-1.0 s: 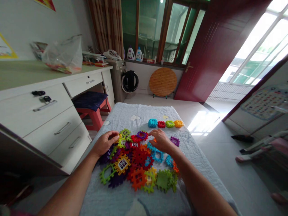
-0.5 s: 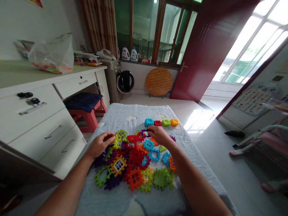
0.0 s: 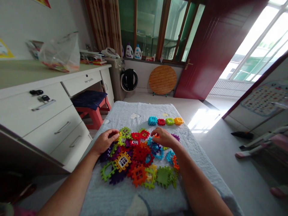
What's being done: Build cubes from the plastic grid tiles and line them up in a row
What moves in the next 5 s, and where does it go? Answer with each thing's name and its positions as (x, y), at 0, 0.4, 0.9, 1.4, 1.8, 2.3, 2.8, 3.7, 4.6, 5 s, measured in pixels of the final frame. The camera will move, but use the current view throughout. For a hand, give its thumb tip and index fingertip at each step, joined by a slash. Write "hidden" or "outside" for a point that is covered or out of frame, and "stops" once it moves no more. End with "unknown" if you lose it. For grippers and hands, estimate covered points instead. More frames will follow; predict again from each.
small red grid tile: (136, 136) (137, 137) (144, 134) (144, 134) (144, 134) (145, 132) (156, 134) (156, 133) (160, 121) (160, 121)
small red grid tile: (144, 134) (146, 132) (149, 129) (148, 131) (155, 135) (157, 137) (159, 139) (157, 136) (160, 123) (159, 123)
right hand: (154, 140)/(151, 138) (139, 139)/(134, 136) (151, 127)/(150, 126) (149, 132)/(148, 132) (157, 139)/(155, 134) (145, 134)/(146, 134) (158, 129)/(157, 130) (156, 138)/(156, 133) (162, 126)/(160, 119) (162, 126)/(160, 120)

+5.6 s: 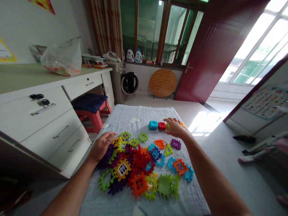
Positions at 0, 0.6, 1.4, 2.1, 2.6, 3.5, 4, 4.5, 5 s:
small lime green grid tile: (143, 137) (143, 137) (146, 135) (143, 128) (145, 125) stops
left hand: (114, 134)/(117, 134) (135, 142)/(131, 139) (146, 138)/(143, 132) (142, 133)/(143, 122) (144, 131)/(145, 121) (144, 130)/(144, 126) (144, 130)/(145, 125) (143, 131)/(145, 121) (128, 137)/(125, 132)
right hand: (166, 132)/(163, 121) (164, 142)/(161, 138) stops

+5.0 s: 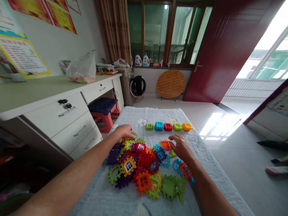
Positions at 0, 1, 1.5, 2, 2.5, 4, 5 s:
small lime green grid tile: (134, 134) (144, 136) (144, 135) (144, 137) (145, 138) (145, 136) (151, 125)
small lime green grid tile: (141, 141) (141, 141) (141, 141) (141, 141) (143, 142) (144, 137) (151, 125)
left hand: (134, 137)/(132, 132) (144, 144)/(143, 134) (142, 142)/(144, 129) (139, 138)/(141, 130) (141, 143)/(144, 137) (144, 142)/(145, 135) (149, 131)/(152, 122)

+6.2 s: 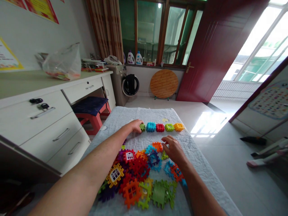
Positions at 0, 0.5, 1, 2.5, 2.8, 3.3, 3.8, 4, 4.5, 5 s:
bunch of red grid tiles: (137, 166) (137, 166) (137, 166) (155, 150) (161, 141) (157, 149) (157, 149) (157, 149) (164, 142) (157, 146)
left hand: (140, 133)/(144, 126) (128, 134)/(132, 125) (115, 150)/(118, 143) (110, 146)/(112, 144) unknown
right hand: (163, 144)/(161, 142) (163, 144)/(161, 142) (158, 147)/(156, 144) (153, 154)/(152, 146) (158, 147)/(158, 136) (158, 156)/(153, 146) (161, 151)/(155, 146) (158, 154)/(154, 150) (162, 145)/(160, 143) (153, 148)/(157, 138)

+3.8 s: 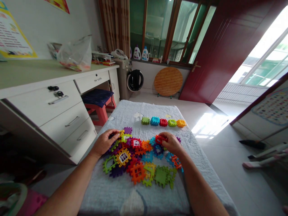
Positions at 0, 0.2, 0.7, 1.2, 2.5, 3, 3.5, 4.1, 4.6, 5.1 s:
bunch of red grid tiles: (161, 140) (161, 140) (167, 135) (160, 138) (161, 137) (160, 136) (161, 136) (168, 124) (163, 121) (163, 121)
right hand: (164, 142)/(158, 137) (161, 144)/(157, 141) (165, 137)/(163, 135) (157, 139)/(160, 131) (161, 140)/(162, 130) (159, 139)/(161, 130) (160, 138)/(161, 128) (167, 129)/(167, 118) (165, 125)/(162, 115) (164, 125)/(162, 115)

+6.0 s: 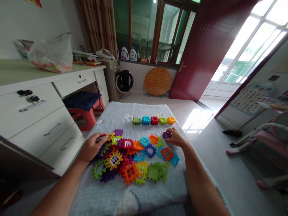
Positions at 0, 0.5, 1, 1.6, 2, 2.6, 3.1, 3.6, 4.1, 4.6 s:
dark blue-purple ring tile: (150, 151) (150, 151) (150, 151) (150, 151) (151, 150) (168, 131) (168, 135) (169, 135) (166, 135) (162, 135)
small purple grid tile: (167, 135) (163, 133) (163, 133) (163, 134) (163, 134) (163, 134) (163, 134) (163, 134) (162, 134) (161, 135)
small light blue grid tile: (144, 142) (144, 142) (144, 142) (156, 134) (156, 135) stops
right hand: (166, 140)/(166, 133) (161, 135)/(163, 130) (151, 140)/(149, 134) (154, 139)/(152, 130) (151, 156)/(151, 144) (166, 136)/(165, 129) (166, 139)/(165, 131) (168, 139)/(168, 132) (164, 139)/(160, 129) (161, 140)/(160, 133)

